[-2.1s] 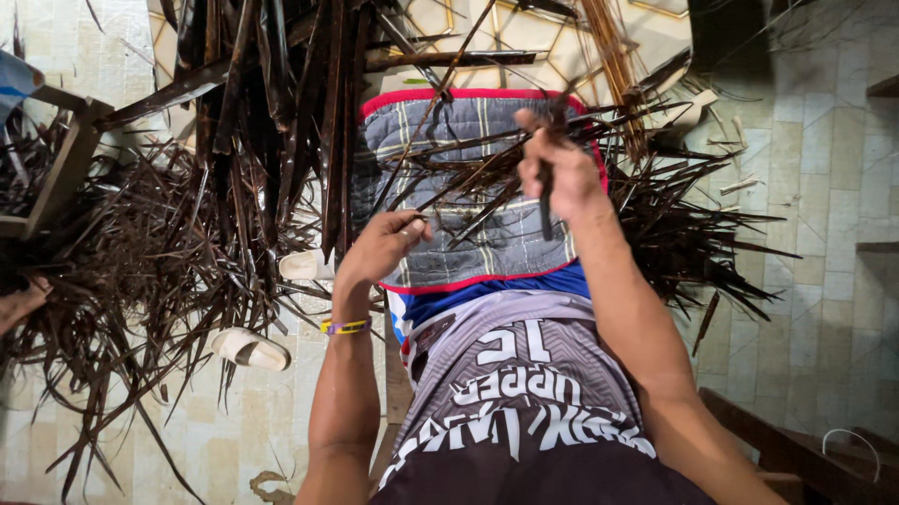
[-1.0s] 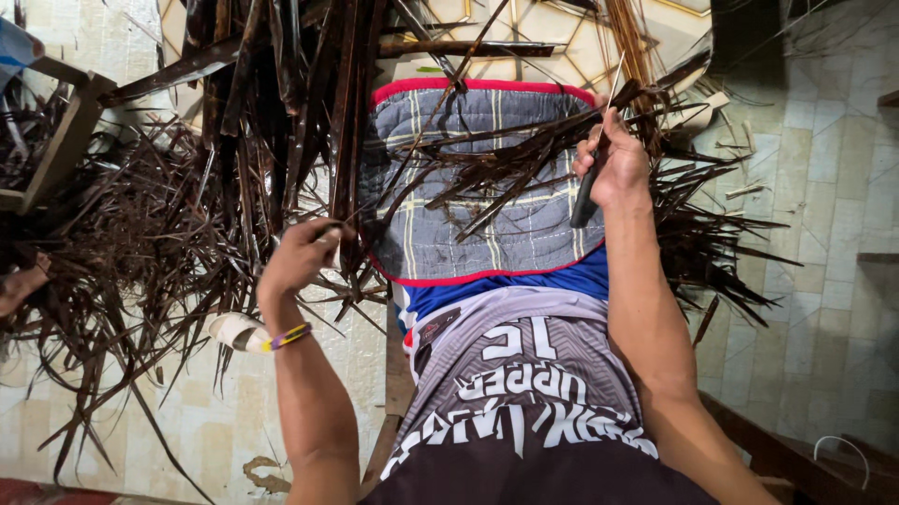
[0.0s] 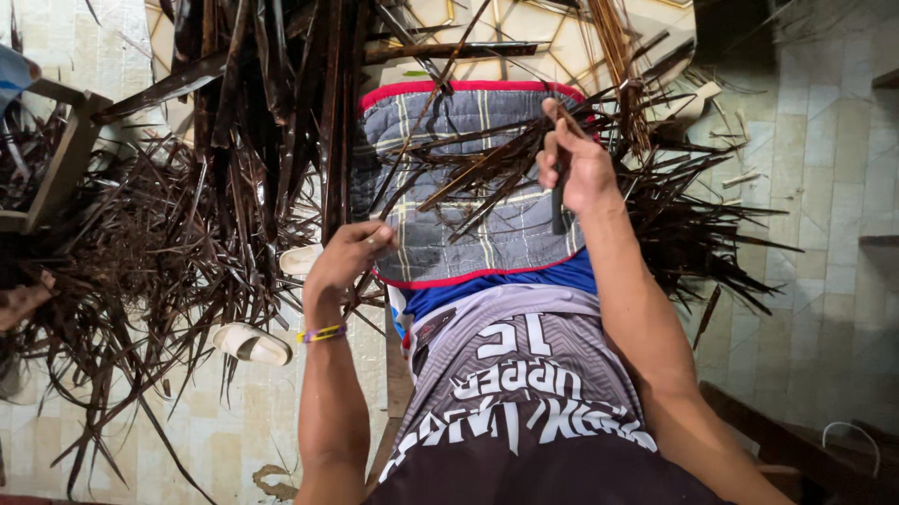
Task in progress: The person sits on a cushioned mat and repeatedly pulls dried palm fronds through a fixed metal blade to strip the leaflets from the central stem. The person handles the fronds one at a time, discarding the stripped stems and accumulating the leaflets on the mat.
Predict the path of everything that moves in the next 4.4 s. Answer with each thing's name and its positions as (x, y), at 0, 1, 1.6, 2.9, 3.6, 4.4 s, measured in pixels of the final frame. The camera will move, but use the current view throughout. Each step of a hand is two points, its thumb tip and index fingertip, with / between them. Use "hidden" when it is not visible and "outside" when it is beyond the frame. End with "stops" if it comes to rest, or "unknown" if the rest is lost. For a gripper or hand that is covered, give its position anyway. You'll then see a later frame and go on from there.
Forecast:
black-handled knife: (559, 168) (529, 190) (510, 192) (505, 191) (554, 185) (564, 196)
thin palm rib with dark leaf tip: (471, 182) (498, 165) (496, 171) (481, 171) (468, 184) (435, 185)
left hand: (394, 229)/(400, 246) (441, 193)/(450, 203) (453, 197)/(458, 214) (450, 191)/(456, 193) (433, 212)/(436, 210) (411, 198)/(414, 198)
right hand: (558, 121)/(546, 102) (521, 151)/(507, 129) (502, 175)/(482, 156) (494, 173)/(483, 156) (549, 137)/(530, 130) (554, 138)/(533, 118)

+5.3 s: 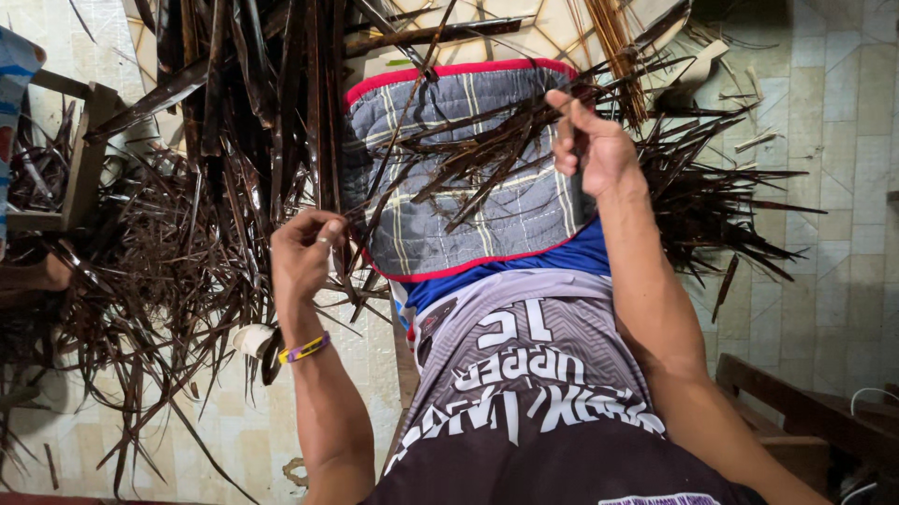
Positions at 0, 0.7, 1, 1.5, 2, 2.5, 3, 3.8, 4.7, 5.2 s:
black-handled knife: (577, 161) (503, 193) (542, 178) (532, 188) (547, 170) (593, 151) (565, 171) (563, 175) (565, 181) (548, 164)
thin palm rib with dark leaf tip: (428, 171) (421, 180) (443, 166) (430, 170) (441, 168) (448, 162) (422, 174) (436, 174) (300, 186) (446, 163)
left hand: (338, 223)/(343, 220) (393, 204)/(396, 211) (387, 214)/(390, 220) (383, 211)/(386, 210) (379, 221)/(383, 218) (340, 227)/(344, 227) (357, 224)/(359, 224) (358, 230)/(371, 218) (358, 168)/(381, 140) (391, 204)/(393, 200)
right hand: (576, 101)/(551, 95) (477, 170)/(447, 141) (525, 128)/(502, 110) (506, 140)/(476, 124) (534, 123)/(509, 110) (599, 96)/(577, 84) (544, 138)/(514, 93) (552, 111)/(532, 104) (555, 127)/(517, 109) (537, 118)/(526, 95)

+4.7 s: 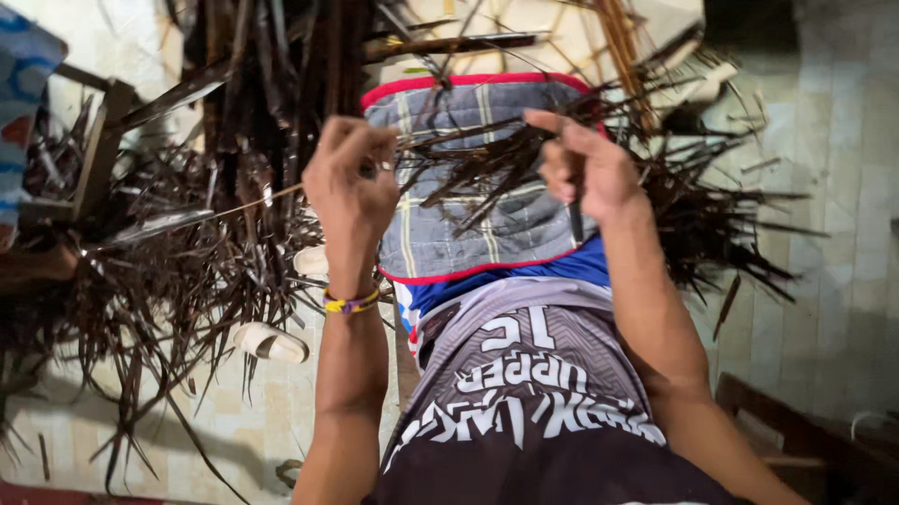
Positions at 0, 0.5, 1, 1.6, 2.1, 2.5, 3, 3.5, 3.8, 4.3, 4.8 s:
black-handled knife: (575, 189) (558, 172) (645, 141) (568, 170) (620, 166) (629, 167) (628, 164) (610, 177) (574, 178) (488, 193) (523, 204)
thin palm rib with dark leaf tip: (316, 182) (458, 167) (448, 167) (360, 163) (494, 124) (505, 113) (434, 129) (391, 107) (436, 80) (501, 146) (514, 143)
left hand: (373, 167)/(397, 141) (402, 205)/(405, 201) (328, 229)/(324, 228) (457, 148)/(468, 140) (429, 163)/(429, 153) (467, 146)/(435, 136) (348, 133)/(332, 156) (210, 158)/(186, 129) (412, 137)/(428, 88) (469, 187)/(465, 180) (468, 190)/(473, 182)
right hand: (567, 136)/(531, 117) (549, 127)/(539, 105) (660, 97)/(643, 90) (522, 146)/(524, 119) (612, 95)/(609, 92) (615, 103)/(613, 100) (608, 108)/(638, 56) (607, 106)/(623, 92) (580, 138)/(549, 142) (484, 182)/(484, 167) (502, 177)/(501, 160)

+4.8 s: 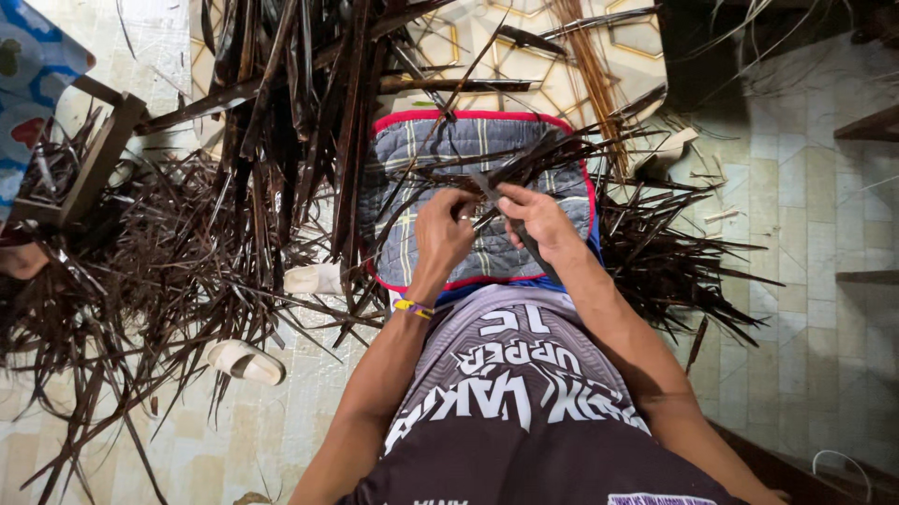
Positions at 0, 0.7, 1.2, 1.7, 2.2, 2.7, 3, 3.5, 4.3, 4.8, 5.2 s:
black-handled knife: (517, 224) (555, 191) (489, 217) (525, 201) (552, 167) (501, 226) (530, 214) (569, 193) (547, 212) (520, 227) (524, 221)
thin palm rib with dark leaf tip: (513, 168) (484, 174) (510, 168) (521, 175) (490, 168) (513, 161) (503, 174) (497, 177) (509, 183) (483, 168) (505, 169)
left hand: (471, 205)/(475, 199) (418, 212)/(419, 206) (460, 207)/(461, 206) (446, 221)/(449, 218) (419, 207)/(423, 205) (461, 207)/(466, 211) (456, 215)/(459, 218) (426, 229)/(427, 233) (450, 224)/(450, 227) (439, 215)/(441, 220) (453, 213)/(454, 217)
right hand: (500, 199)/(499, 184) (549, 167)/(543, 155) (479, 209)/(478, 194) (520, 182)/(521, 167) (540, 154)/(540, 135) (485, 210)/(474, 190) (517, 184)/(505, 165) (559, 152)/(549, 135) (539, 175)/(521, 163) (497, 200)/(480, 177) (506, 185)/(490, 174)

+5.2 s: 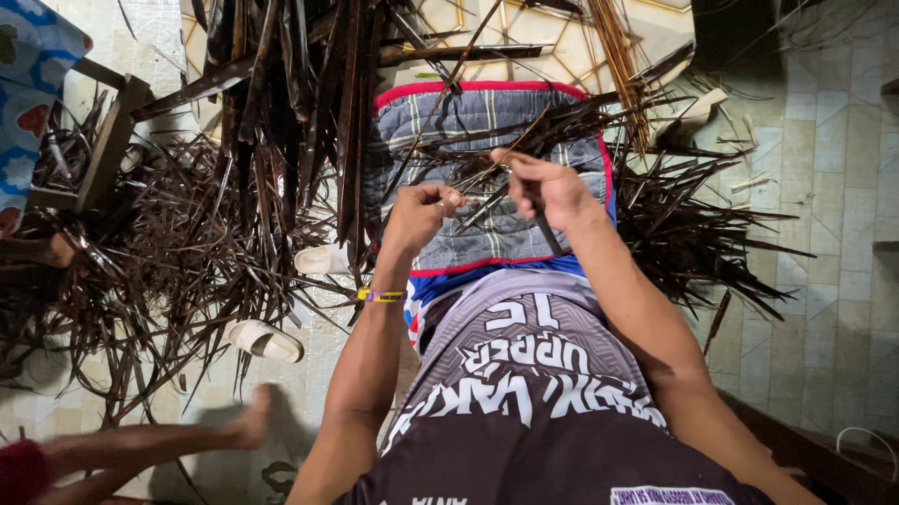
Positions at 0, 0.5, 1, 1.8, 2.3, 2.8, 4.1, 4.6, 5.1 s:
black-handled knife: (534, 201) (571, 191) (550, 192) (499, 222) (548, 190) (573, 169) (534, 200) (509, 214) (545, 191)
thin palm rib with dark leaf tip: (513, 146) (497, 154) (507, 152) (505, 146) (507, 159) (485, 161) (501, 157) (507, 151) (506, 158)
left hand: (459, 194)/(460, 198) (435, 196)/(435, 200) (442, 203)/(444, 205) (450, 197)/(454, 197) (438, 205)/(440, 200) (400, 215)/(399, 209) (441, 198)/(442, 209) (443, 197)/(445, 207) (436, 209)/(439, 221)
right hand: (514, 163)/(497, 151) (555, 137)/(544, 121) (542, 143)/(531, 127) (475, 187)/(461, 177) (537, 148)/(517, 135) (569, 128)/(554, 114) (522, 153)/(504, 137) (492, 174)/(474, 156) (536, 151)/(518, 130)

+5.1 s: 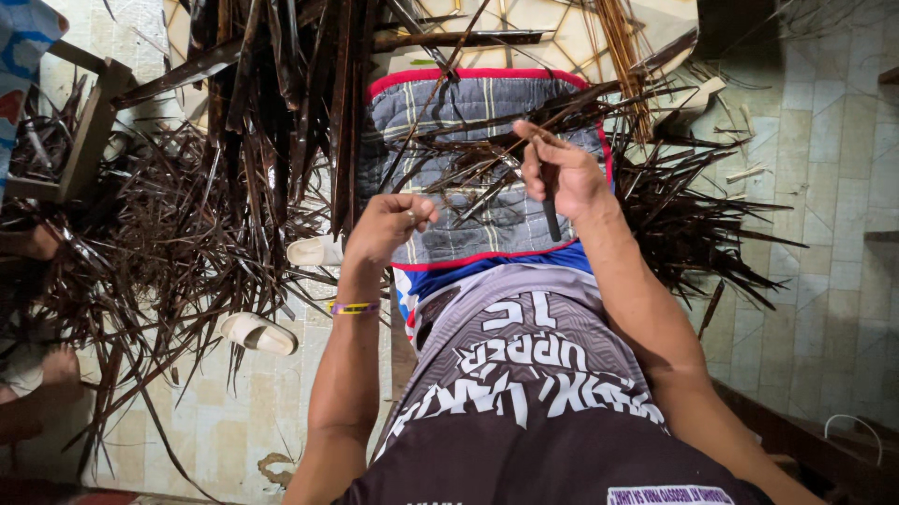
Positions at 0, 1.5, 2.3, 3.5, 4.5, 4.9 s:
black-handled knife: (545, 185) (597, 165) (644, 186) (571, 186) (549, 210) (550, 206)
thin palm rib with dark leaf tip: (506, 151) (484, 159) (554, 116) hidden hidden hidden
broad dark brown palm leaf: hidden hidden hidden (346, 91) (326, 76) (328, 78)
left hand: (434, 204)/(437, 216) (380, 213)/(384, 212) (412, 120)/(404, 99) (395, 106)/(396, 111) (345, 146)/(343, 136) (353, 154)/(344, 140)
right hand: (536, 144)/(518, 122) (610, 115)/(599, 105) (625, 159)/(622, 166) (532, 181)/(534, 177) (531, 204)/(539, 178) (537, 189)/(539, 182)

